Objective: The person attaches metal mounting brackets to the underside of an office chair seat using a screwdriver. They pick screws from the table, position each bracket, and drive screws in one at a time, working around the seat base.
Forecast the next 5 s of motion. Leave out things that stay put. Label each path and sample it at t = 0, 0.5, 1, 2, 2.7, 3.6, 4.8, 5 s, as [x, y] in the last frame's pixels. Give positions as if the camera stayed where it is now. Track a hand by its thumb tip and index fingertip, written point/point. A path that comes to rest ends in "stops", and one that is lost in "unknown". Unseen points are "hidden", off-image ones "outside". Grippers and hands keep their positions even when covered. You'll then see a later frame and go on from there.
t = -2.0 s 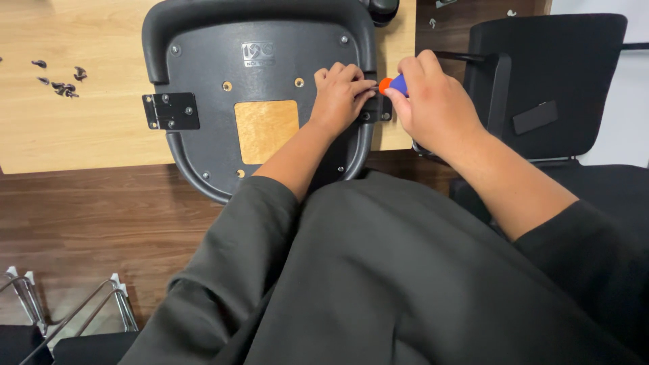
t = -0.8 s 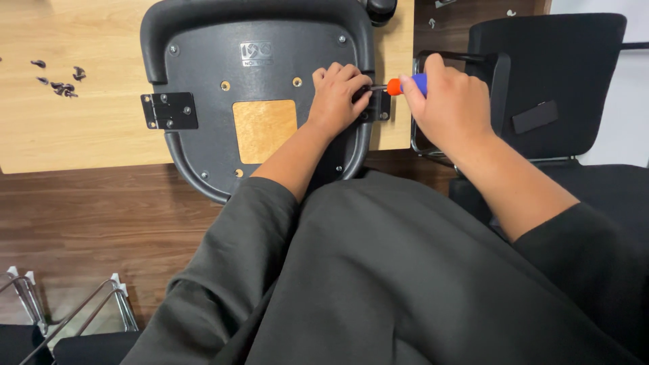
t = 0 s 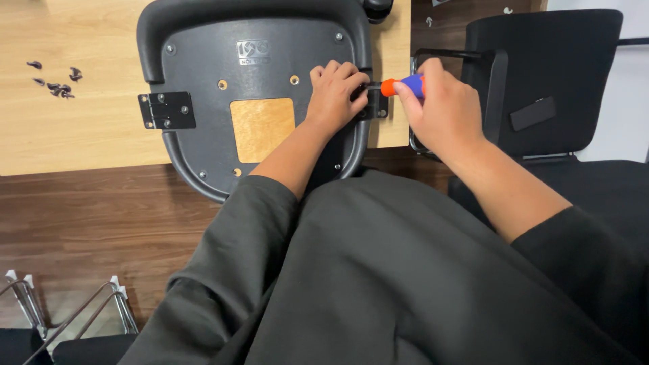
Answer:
blue and orange screwdriver: [398, 86] [394, 73] [396, 71] [395, 77] [396, 81] [382, 67] stops
right hand: [397, 87]/[423, 81] [390, 68]/[417, 58] [395, 78]/[412, 53] [395, 82]/[412, 63] [396, 85]/[412, 67] [375, 60]/[407, 47] [371, 57]/[401, 44] [379, 72]/[380, 47]

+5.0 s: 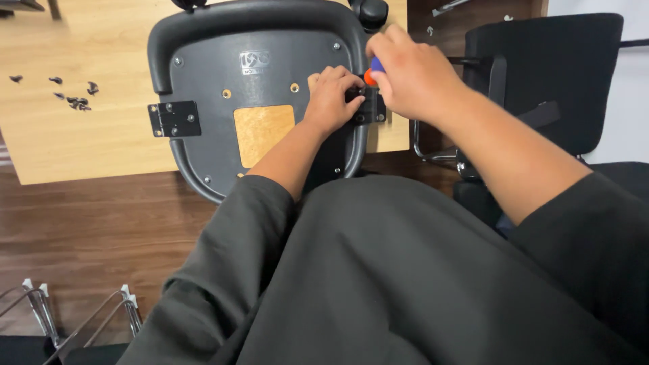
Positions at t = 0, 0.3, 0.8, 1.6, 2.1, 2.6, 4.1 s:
right hand: [372, 77]/[372, 53] [376, 81]/[377, 56] [370, 86]/[399, 76] [372, 68]/[385, 39] [379, 54]/[412, 45] [382, 70]/[381, 43] [386, 64]/[417, 53]

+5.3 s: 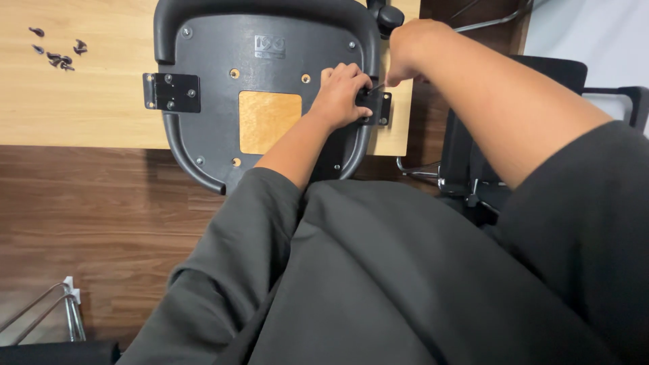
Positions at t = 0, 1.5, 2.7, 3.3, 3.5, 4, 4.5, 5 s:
blue and orange screwdriver: [386, 82] [385, 79] hidden [392, 80] [394, 86] [395, 85] [398, 82] [399, 76]
right hand: [393, 89]/[415, 83] [405, 100]/[391, 70] [395, 93]/[398, 87] [405, 89]/[405, 58] [408, 84]/[407, 78] [413, 96]/[411, 73] [403, 92]/[427, 86] [404, 49]/[428, 55]

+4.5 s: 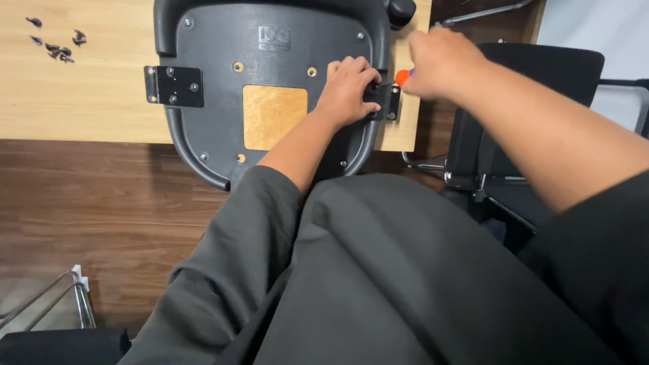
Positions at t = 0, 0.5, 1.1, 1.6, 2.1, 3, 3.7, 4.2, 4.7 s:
right hand: [409, 87]/[434, 81] [412, 42]/[436, 49] [404, 81]/[439, 72] [404, 65]/[434, 63] [398, 74]/[425, 65] [407, 84]/[422, 57] [411, 67]/[447, 54] [411, 72]/[449, 60] [408, 79]/[438, 62]

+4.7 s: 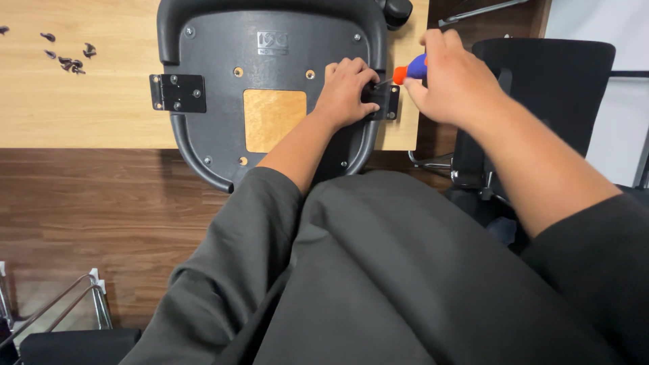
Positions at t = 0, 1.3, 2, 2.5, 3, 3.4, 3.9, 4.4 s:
right hand: [409, 75]/[438, 56] [413, 79]/[441, 53] [414, 65]/[447, 63] [405, 79]/[427, 47] [400, 83]/[410, 60] [402, 86]/[413, 63] [416, 62]/[448, 61] [404, 78]/[434, 52]

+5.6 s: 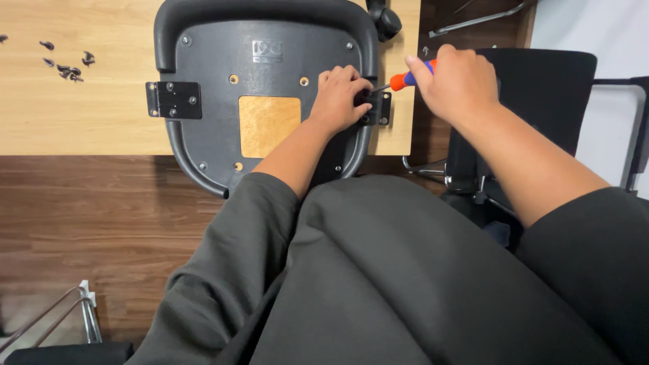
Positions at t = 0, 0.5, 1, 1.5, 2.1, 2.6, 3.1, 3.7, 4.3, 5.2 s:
right hand: [414, 66]/[446, 69] [407, 71]/[433, 70] [404, 92]/[415, 55] [400, 78]/[416, 55] [399, 81]/[425, 54] [395, 88]/[404, 67] [411, 68]/[443, 64] [401, 88]/[408, 61] [407, 71]/[439, 60] [397, 88]/[406, 63]

